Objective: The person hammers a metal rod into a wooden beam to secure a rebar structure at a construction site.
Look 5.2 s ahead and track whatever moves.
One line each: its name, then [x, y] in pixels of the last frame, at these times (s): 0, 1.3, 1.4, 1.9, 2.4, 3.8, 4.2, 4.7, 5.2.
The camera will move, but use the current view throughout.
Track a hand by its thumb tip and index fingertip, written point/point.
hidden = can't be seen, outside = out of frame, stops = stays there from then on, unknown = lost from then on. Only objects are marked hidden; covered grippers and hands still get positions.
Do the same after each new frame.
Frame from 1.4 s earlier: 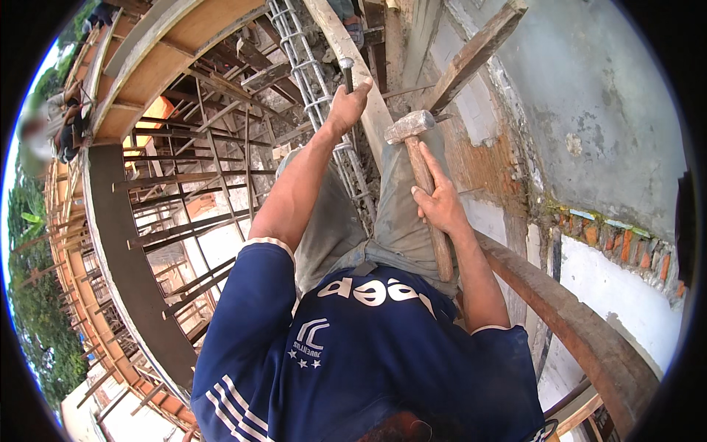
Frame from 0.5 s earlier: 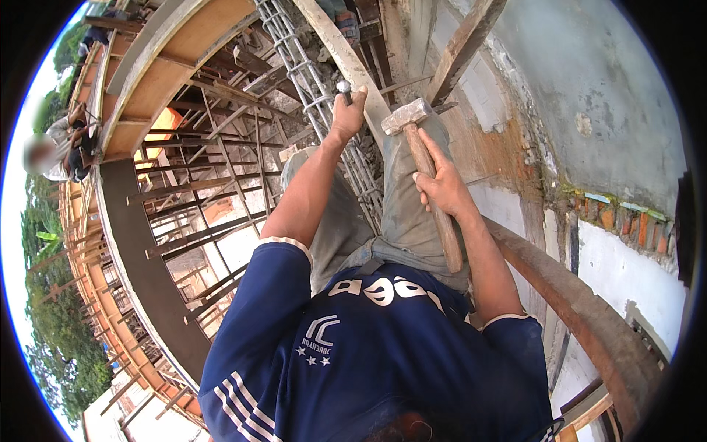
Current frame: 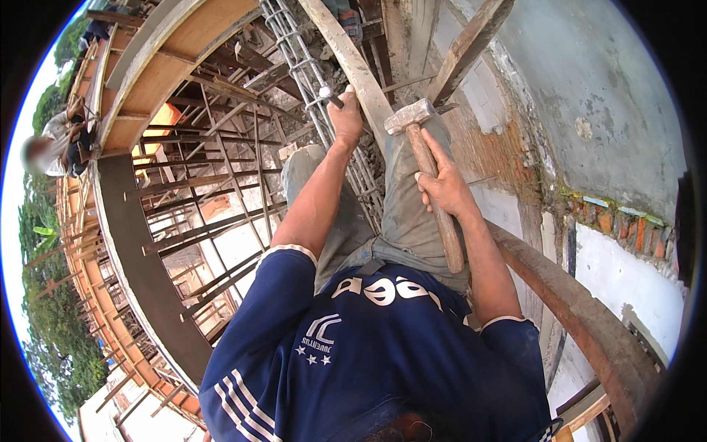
wooden-handled sledge hammer: [425, 161] [431, 164] [427, 164] [411, 180] [401, 177] [356, 175] [362, 228] [314, 203] [280, 218]
steel chisel rod: [337, 103] [370, 116] [344, 116] [348, 168] [338, 143] outside [167, 394] [161, 274] [179, 241]
left hand: [348, 85]/[354, 104] [381, 103]/[377, 118] [356, 101]/[360, 122] [362, 154]/[366, 168] [351, 131]/[351, 150] outside [170, 410]/[200, 407] [122, 282]/[134, 282] [160, 243]/[170, 244]
right hand: [421, 179]/[426, 134] [423, 177]/[431, 135] [420, 178]/[428, 137] [402, 187]/[411, 143] [392, 190]/[402, 147] [334, 172]/[339, 136] [318, 184]/[321, 157] [303, 197]/[306, 195] [276, 219]/[279, 214]

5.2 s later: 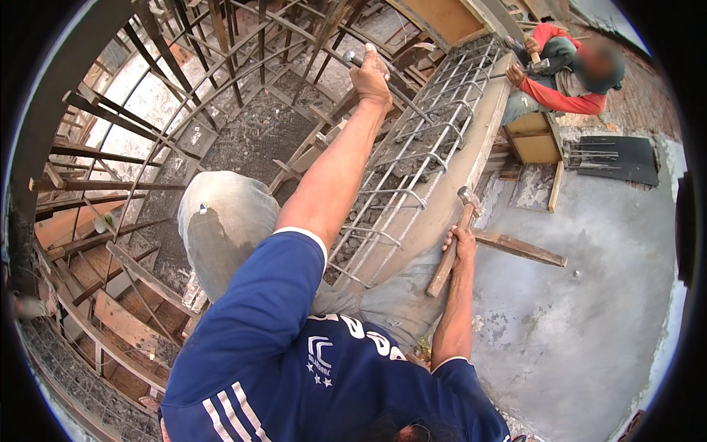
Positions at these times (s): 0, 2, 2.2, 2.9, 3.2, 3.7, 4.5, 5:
wooden-handled sledge hammer: [461, 230] outside outside outside [458, 180] [496, 284] [513, 291] [517, 293]
steel chisel rod: [392, 88] [356, 103] [366, 97] [375, 96] [367, 122] [417, 157] [451, 151] [446, 157]
left hand: [366, 40]/[373, 63] [360, 73]/[365, 89] [373, 73]/[378, 90] [393, 78]/[397, 98] [347, 101]/[364, 116] [385, 147]/[404, 156] [418, 137]/[436, 146] [414, 143]/[425, 149]
right hand: [455, 225]/[455, 224] outside outside outside [452, 200]/[458, 199] [487, 291]/[488, 291] [507, 297]/[506, 296] [511, 298]/[510, 297]

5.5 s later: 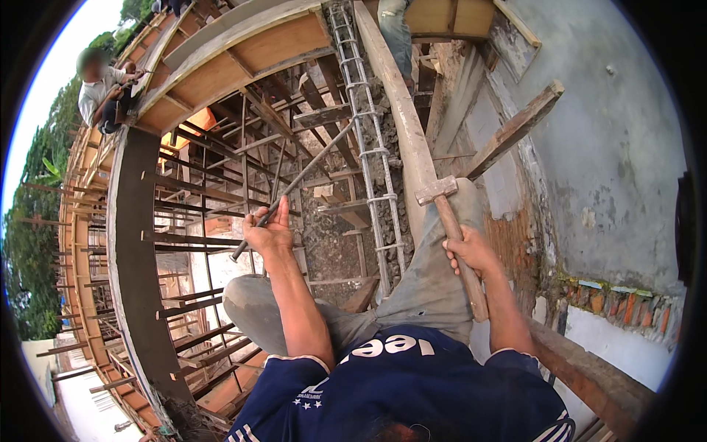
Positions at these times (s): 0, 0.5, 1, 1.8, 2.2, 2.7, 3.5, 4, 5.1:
wooden-handled sledge hammer: [453, 231] [455, 23] [385, 125] [395, 106] [428, 153] [444, 148] [437, 173] [354, 250] [231, 256]
steel chisel rod: [291, 188] [267, 232] [264, 235] [275, 210] [305, 151] [364, 113] [287, 173] [233, 226] [242, 228]
left hand: [244, 217]/[263, 209] [222, 260]/[243, 254] [217, 258]/[240, 255] [230, 235]/[256, 231] [259, 153]/[298, 157] [339, 88]/[367, 109] [231, 154]/[262, 178] [207, 228]/[219, 229] [237, 220]/[248, 226]
right hand: [445, 244]/[449, 240] [418, 50]/[463, 23] [388, 142]/[390, 118] [399, 134]/[404, 110] [423, 177]/[436, 152] [438, 167]/[448, 149] [419, 223]/[439, 187] [349, 244]/[351, 241] [235, 268]/[233, 256]

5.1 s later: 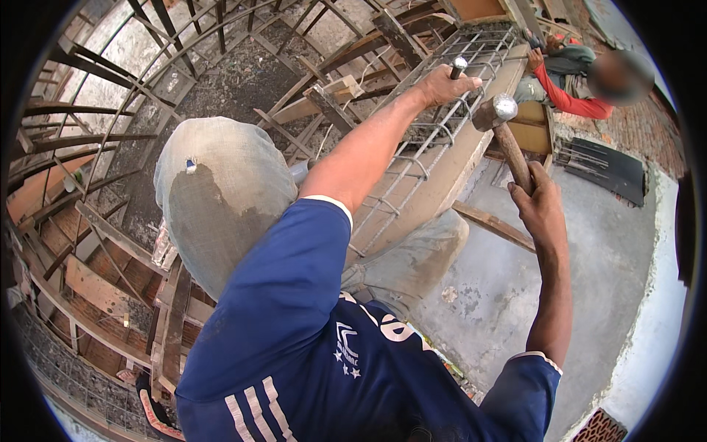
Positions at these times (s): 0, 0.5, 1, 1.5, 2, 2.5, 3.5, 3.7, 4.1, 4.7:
wooden-handled sledge hammer: [513, 152] [599, 148] [521, 213] [474, 244] [486, 273] [495, 275] [506, 277] stops
steel chisel rod: [450, 85] [469, 90] [472, 105] [406, 89] [490, 114] [538, 111] [537, 188] [536, 189] [509, 200] [521, 209]
left hand: [480, 90]/[462, 100] [501, 104]/[475, 109] [495, 102]/[476, 109] [399, 54]/[404, 79] [490, 74]/[490, 93] [557, 96]/[548, 107] [550, 169]/[540, 184] [549, 170]/[539, 185] [520, 180]/[513, 194] [530, 203]/[518, 207]
right hand: [519, 183]/[528, 169] [595, 176]/[596, 172] unknown

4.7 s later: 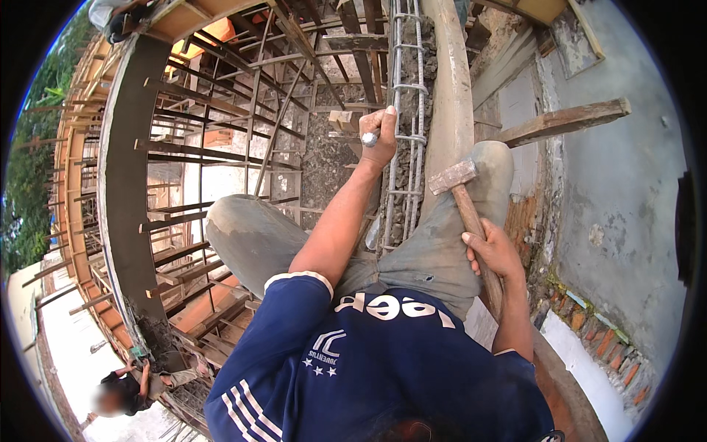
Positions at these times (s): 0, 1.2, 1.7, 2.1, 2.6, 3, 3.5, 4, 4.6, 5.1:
wooden-handled sledge hammer: [471, 219] [489, 226] [507, 235] [513, 254] [646, 375] [571, 244] [641, 349] hidden hidden hidden
steel chisel rod: [381, 130] [352, 115] [445, 46] [514, 110] [538, 149] [527, 152] [521, 147] [483, 140] [457, 141] [458, 148]
left hand: [384, 111]/[379, 132] [340, 78]/[346, 104] outside/[412, 21] [540, 119]/[517, 123] [557, 173]/[526, 158] [557, 176]/[529, 161] [538, 178]/[516, 158] [526, 133]/[511, 141] [497, 131]/[483, 143] [496, 138]/[483, 149]
right hand: [464, 239]/[466, 238] [479, 244]/[480, 235] [498, 250]/[497, 244] [502, 270]/[503, 265] [637, 361]/[648, 350] [561, 256]/[568, 249] [637, 345]/[633, 337] unknown

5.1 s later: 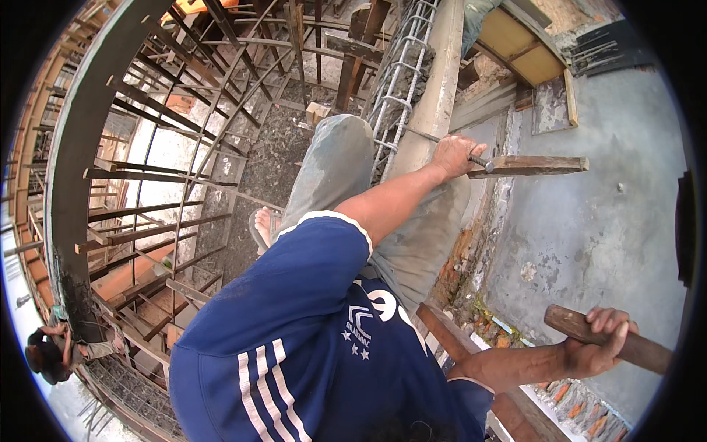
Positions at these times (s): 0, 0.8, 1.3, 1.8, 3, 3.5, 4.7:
wooden-handled sledge hammer: [630, 346] [599, 364] [629, 378] [615, 317] [539, 258] [468, 221] [511, 225]
steel chisel rod: [451, 148] [453, 148] [444, 149] [451, 150] [447, 156] [439, 161] [494, 87]
left hand: [484, 147]/[470, 154] [483, 148]/[466, 153] [482, 154]/[464, 157] [475, 160]/[461, 160] [451, 179]/[456, 160] [445, 181]/[445, 174] [508, 86]/[499, 86]
right hand: [619, 325]/[618, 321] [607, 354]/[604, 342] [638, 382]/[634, 378] [589, 304]/[588, 304] [510, 273]/[511, 273] [445, 246]/[448, 246] [501, 234]/[500, 235]

